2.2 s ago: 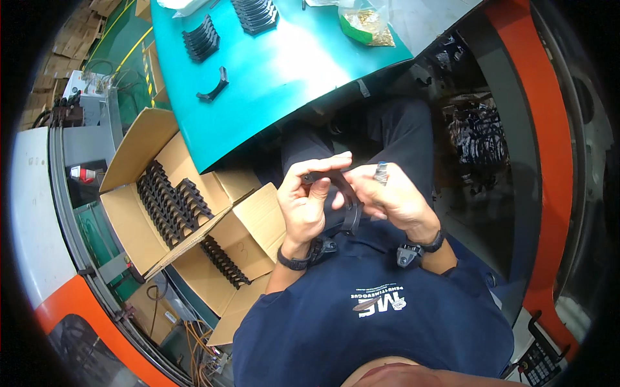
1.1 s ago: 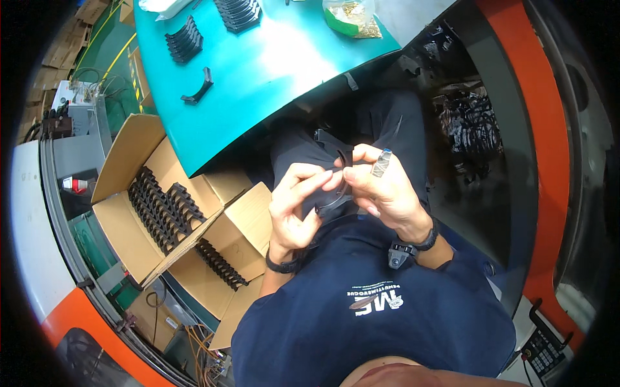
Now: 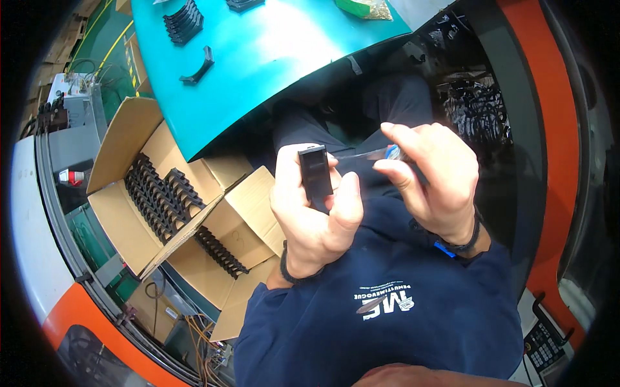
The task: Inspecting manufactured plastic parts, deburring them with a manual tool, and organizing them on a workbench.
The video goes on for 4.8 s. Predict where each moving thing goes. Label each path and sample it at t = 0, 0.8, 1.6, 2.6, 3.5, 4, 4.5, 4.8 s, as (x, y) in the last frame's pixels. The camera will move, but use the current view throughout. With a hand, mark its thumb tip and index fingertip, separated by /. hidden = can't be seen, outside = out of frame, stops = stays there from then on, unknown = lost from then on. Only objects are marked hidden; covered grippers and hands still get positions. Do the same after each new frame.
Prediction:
metal deburring knife with taped handle: (387, 153) (377, 151) (400, 142) (371, 151) (371, 146) (372, 144) (400, 136) (405, 139)
curved black plastic part: (316, 176) (309, 168) (267, 166) (300, 163) (297, 160) (302, 154) (209, 114) (184, 90)
left hand: (344, 172)/(324, 158) (341, 161)/(328, 159) (300, 152)/(308, 165) (330, 161)/(321, 160) (328, 151)/(323, 159) (330, 147)/(325, 159) (227, 97)/(242, 113) (202, 89)/(221, 105)
right hand: (377, 162)/(391, 128) (368, 161)/(382, 130) (392, 150)/(399, 126) (368, 161)/(372, 124) unknown

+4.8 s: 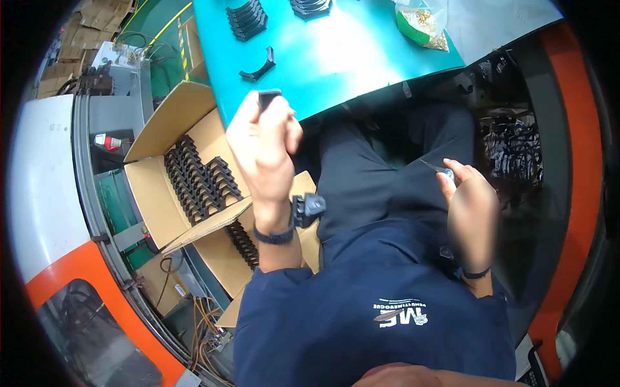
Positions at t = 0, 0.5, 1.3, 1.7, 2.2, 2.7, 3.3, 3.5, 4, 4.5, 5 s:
metal deburring knife with taped handle: (447, 173) (439, 173) (436, 173) (434, 174) (437, 172) (440, 168) (435, 164) (447, 160) (461, 162) (471, 174) (454, 176)
curved black plastic part: (269, 99) (297, 125) (299, 127) (298, 131) (259, 64) (262, 37) stops
curved black plastic part: (261, 69) (261, 69) (261, 69) (261, 69) (261, 69) (261, 69) (271, 69) (361, 110) (440, 183) (442, 187) (436, 185)
left hand: (275, 95)/(290, 113) (309, 127)/(315, 137) (309, 128)/(318, 131) (306, 127)/(318, 135) (270, 64)/(278, 70) (264, 44)/(262, 36) (273, 81)/(267, 77) (343, 120)/(350, 110) (413, 184)/(402, 139) (409, 197)/(385, 141) (387, 165)/(378, 137)
right hand: (442, 177)/(449, 163) (435, 176)/(443, 161) (432, 178)/(439, 164) (431, 179)/(436, 165) (433, 175)/(438, 162) (438, 170)/(443, 161) (431, 171)/(435, 159) (431, 157)/(430, 144) (436, 154)/(432, 135) (453, 169)/(437, 145) (429, 182)/(418, 166)

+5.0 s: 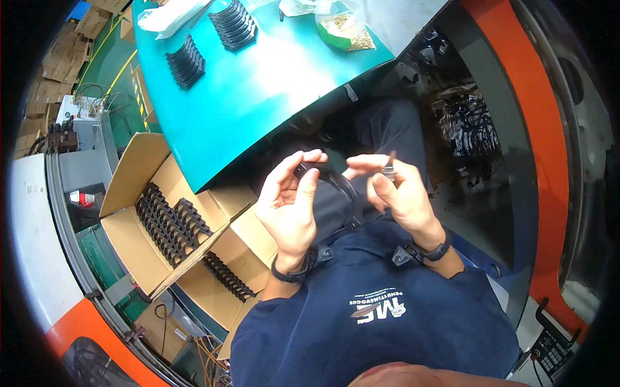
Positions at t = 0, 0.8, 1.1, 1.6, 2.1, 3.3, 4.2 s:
metal deburring knife with taped handle: (389, 169) (393, 169) (374, 167) (368, 178) (346, 183) (393, 164) (390, 153)
curved black plastic part: (343, 186) (352, 176) (343, 177) (304, 197) (295, 195) (240, 145) (192, 56)
left hand: (319, 176)/(303, 152) (295, 186)/(314, 152) (359, 203)/(344, 180) (323, 197)/(321, 189) (312, 190)/(318, 190) (252, 130)/(268, 147) (197, 64)/(189, 69)
right hand: (364, 181)/(351, 169) (363, 173)/(359, 165) (358, 167)/(348, 175) (356, 188)/(368, 156) (338, 191)/(349, 162) (387, 167)/(395, 154) (386, 156)/(392, 146)

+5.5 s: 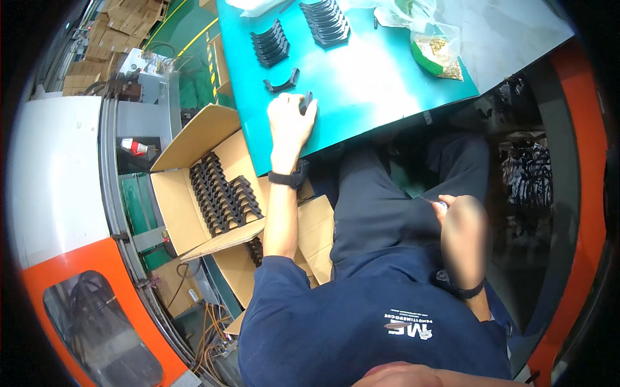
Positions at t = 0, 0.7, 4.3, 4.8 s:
metal deburring knife with taped handle: (441, 206) (431, 190) (420, 97) (420, 97)
curved black plastic part: (284, 85) (289, 66) hidden hidden
curved black plastic part: (305, 103) (291, 74) hidden hidden
left hand: (314, 102)/(303, 101) (290, 81)/(283, 73) unknown
right hand: (438, 206)/(444, 198) (428, 192)/(433, 186) unknown

